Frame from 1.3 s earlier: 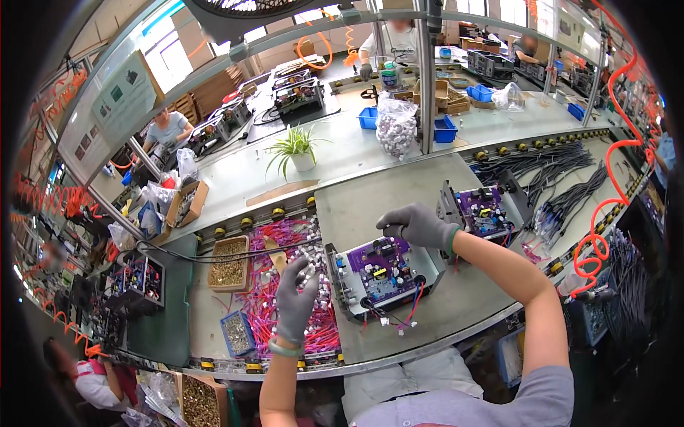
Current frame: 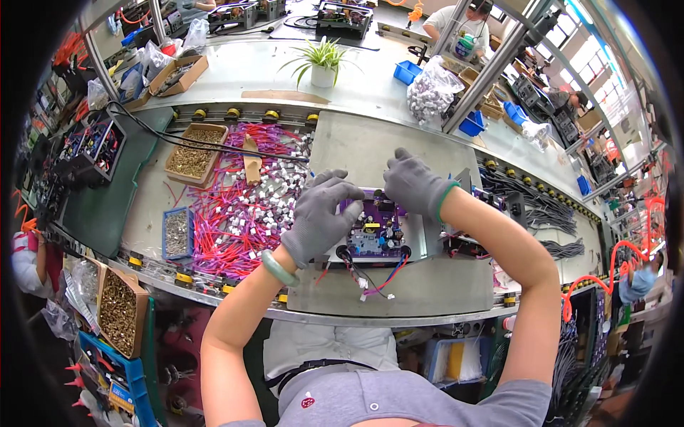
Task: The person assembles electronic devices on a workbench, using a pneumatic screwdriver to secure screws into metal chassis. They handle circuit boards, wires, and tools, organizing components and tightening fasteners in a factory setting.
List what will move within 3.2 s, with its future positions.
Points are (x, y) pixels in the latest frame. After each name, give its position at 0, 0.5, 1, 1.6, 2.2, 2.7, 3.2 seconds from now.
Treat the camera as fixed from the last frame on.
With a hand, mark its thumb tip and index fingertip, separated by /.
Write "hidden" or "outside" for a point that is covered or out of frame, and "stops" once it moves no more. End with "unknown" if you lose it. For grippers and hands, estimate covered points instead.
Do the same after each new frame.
left hand: (356, 203)/(359, 195) (354, 203)/(356, 195) (337, 298)/(348, 286) (398, 216)/(401, 209) (388, 217)/(389, 206) (364, 219)/(365, 212) (365, 220)/(365, 214)
right hand: (402, 191)/(404, 194) (410, 227)/(400, 218) (407, 259)/(408, 256) (402, 224)/(403, 218) (405, 223)/(407, 224) (400, 226)/(402, 228) (399, 231)/(401, 231)

